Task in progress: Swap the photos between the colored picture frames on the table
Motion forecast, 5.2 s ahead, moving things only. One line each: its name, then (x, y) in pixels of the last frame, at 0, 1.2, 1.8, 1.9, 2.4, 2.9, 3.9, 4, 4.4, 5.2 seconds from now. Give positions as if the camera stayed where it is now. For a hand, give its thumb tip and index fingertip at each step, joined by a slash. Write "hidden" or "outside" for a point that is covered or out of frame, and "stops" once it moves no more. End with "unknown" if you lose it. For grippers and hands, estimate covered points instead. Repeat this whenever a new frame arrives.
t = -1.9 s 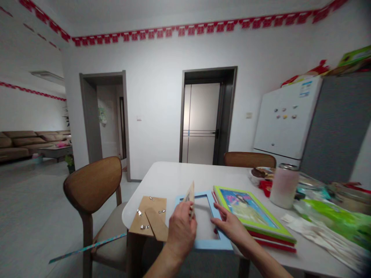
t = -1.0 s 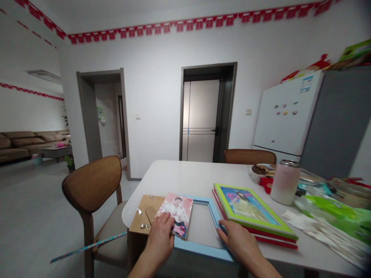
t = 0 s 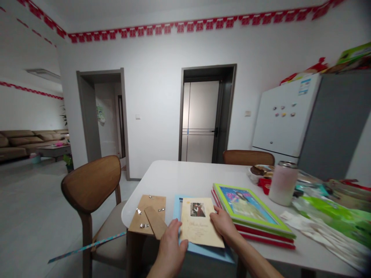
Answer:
light blue picture frame: (203, 229) (195, 224) (198, 223) (198, 223) (198, 223) (195, 222) (192, 227) stops
brown backing board with stand: (150, 215) (150, 215) (152, 209) (160, 211) (195, 219) (194, 221) (192, 224) stops
left hand: (182, 241)/(180, 222) (186, 253)/(186, 234) (143, 228)/(143, 213) (155, 230)/(156, 215) (191, 236)/(191, 241) (196, 257)/(191, 238) (196, 268)/(191, 240) (196, 267)/(190, 239) (196, 271)/(191, 240) (195, 269)/(190, 248)
right hand: (214, 213)/(206, 208) (203, 215)/(200, 207) (162, 225)/(157, 213) (175, 225)/(169, 215) (209, 236)/(203, 226) (203, 217)/(203, 219) (188, 206)/(186, 210) (188, 206)/(186, 210) (189, 203)/(188, 206) (182, 222)/(182, 229)

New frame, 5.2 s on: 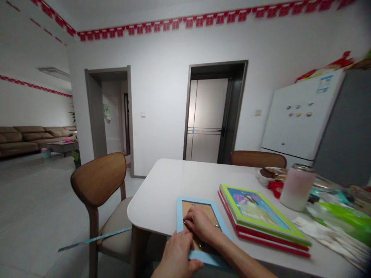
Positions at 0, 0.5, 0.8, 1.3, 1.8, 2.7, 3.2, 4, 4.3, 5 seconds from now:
light blue picture frame: (202, 229) (203, 227) (199, 224) (202, 222) (220, 197) (270, 205) (211, 184) (221, 190) stops
brown backing board with stand: (201, 223) (201, 223) (201, 223) (204, 219) (223, 193) hidden hidden hidden hidden hidden
pink portrait photo with black back: hidden hidden hidden hidden hidden (261, 202) (207, 182) (218, 187) hidden hidden
lime green picture frame: (258, 211) (258, 211) (258, 211) (258, 211) (258, 211) (266, 225) (204, 196) (201, 181) stops
red picture frame: (261, 232) (261, 232) (261, 232) (261, 232) (261, 232) (270, 234) (204, 200) (202, 194) stops
red picture frame: (262, 241) (262, 241) (262, 241) (262, 241) (262, 241) (271, 240) (204, 205) (203, 198) stops
left hand: (202, 268)/(196, 248) (199, 266)/(195, 247) (196, 258)/(192, 243) (194, 255)/(194, 240) (216, 217)/(212, 211) (251, 218)/(243, 208) unknown
right hand: (187, 220)/(188, 228) (191, 222)/(188, 229) (212, 245)/(200, 248) (211, 251)/(198, 248) (230, 230)/(224, 221) (295, 218)/(287, 218) (223, 188)/(222, 189) (223, 169)/(228, 144) (223, 170)/(218, 159) (198, 172)/(201, 187)

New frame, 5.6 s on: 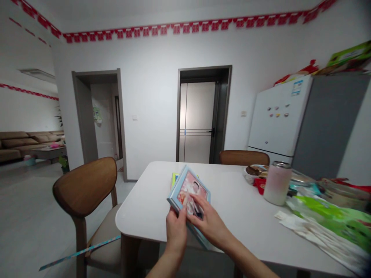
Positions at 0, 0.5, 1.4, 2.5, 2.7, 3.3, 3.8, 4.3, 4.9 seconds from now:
light blue picture frame: (190, 198) (198, 246) (197, 231) (195, 230) (194, 230) (197, 254) (197, 230) (200, 229) (208, 232)
brown backing board with stand: hidden (198, 245) (194, 228) (194, 228) (194, 228) (186, 219) (152, 221) (148, 226) (148, 226)
pink portrait photo with black back: (191, 195) hidden hidden hidden hidden hidden hidden (211, 224) (170, 219)
left hand: (186, 204)/(185, 198) (219, 274)/(223, 267) (199, 271)/(196, 247) (193, 271)/(190, 251) (191, 271)/(190, 249) (180, 228)/(174, 213) (140, 220)/(139, 212) (209, 247)/(201, 220) (158, 225)/(154, 220)
right hand: (189, 213)/(188, 195) (220, 234)/(210, 221) (211, 220)/(208, 220) (199, 241)/(192, 236) (199, 248)/(193, 243) (194, 226)/(188, 215) (216, 229)/(214, 217) (214, 220)/(215, 205) (225, 228)/(222, 217)

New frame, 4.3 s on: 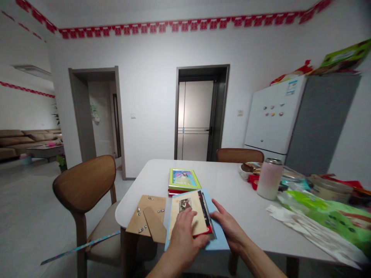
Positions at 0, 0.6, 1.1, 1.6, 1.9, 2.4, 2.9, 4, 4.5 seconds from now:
light blue picture frame: (195, 222) (203, 225) (200, 226) stops
pink portrait photo with black back: (206, 216) (167, 213) (168, 217) (195, 196) (211, 219) (214, 217) hidden hidden hidden
cream paper insert with small picture: (189, 214) hidden hidden (182, 211) (186, 222) (197, 223) (199, 221) (193, 221) (194, 217)
left hand: (203, 237)/(196, 213) (156, 219)/(152, 215) (157, 225)/(153, 216) (200, 233)/(199, 210) (190, 246)/(185, 220) (211, 254)/(209, 232) (202, 251)/(199, 234) (207, 263)/(199, 230) (181, 256)/(182, 223)
right hand: (209, 213)/(210, 200) (219, 221)/(217, 211) (208, 223)/(205, 212) (196, 197)/(192, 196) (215, 219)/(206, 204) (210, 218)/(202, 210) (213, 221)/(203, 212) (207, 224)/(203, 213) (205, 222)/(203, 220)

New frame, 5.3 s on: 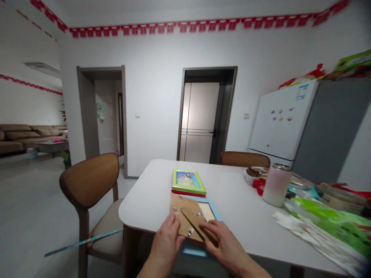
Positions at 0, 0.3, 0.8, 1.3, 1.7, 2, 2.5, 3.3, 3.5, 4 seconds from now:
brown backing board with stand: (188, 217) (203, 224) (200, 224) (200, 224) (200, 224) (200, 224) (200, 224) (200, 224) (200, 224) (196, 227)
left hand: (179, 237)/(181, 222) (198, 243)/(199, 239) (203, 262)/(199, 243) (203, 261)/(197, 244) (202, 260)/(197, 242) (199, 261)/(195, 244) (199, 264)/(193, 247) stops
right hand: (207, 239)/(197, 226) (225, 247)/(214, 235) (215, 223)/(209, 219) (214, 229)/(209, 223) (210, 251)/(202, 250) (200, 234)/(191, 224) (188, 232)/(186, 232) (192, 204)/(192, 209) (191, 203)/(192, 207) (190, 203)/(193, 204)

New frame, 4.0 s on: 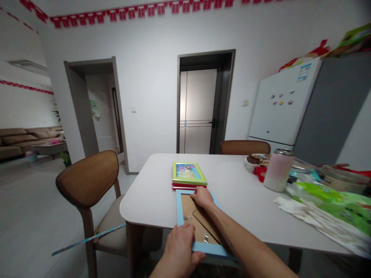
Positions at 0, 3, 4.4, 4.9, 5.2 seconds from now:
light blue picture frame: (201, 221) (249, 204) stops
lime green picture frame: (188, 173) (198, 218) (196, 222) stops
left hand: (202, 257)/(196, 239) (215, 246)/(219, 231) (196, 263)/(191, 233) (197, 262)/(193, 230) (197, 261)/(192, 229)

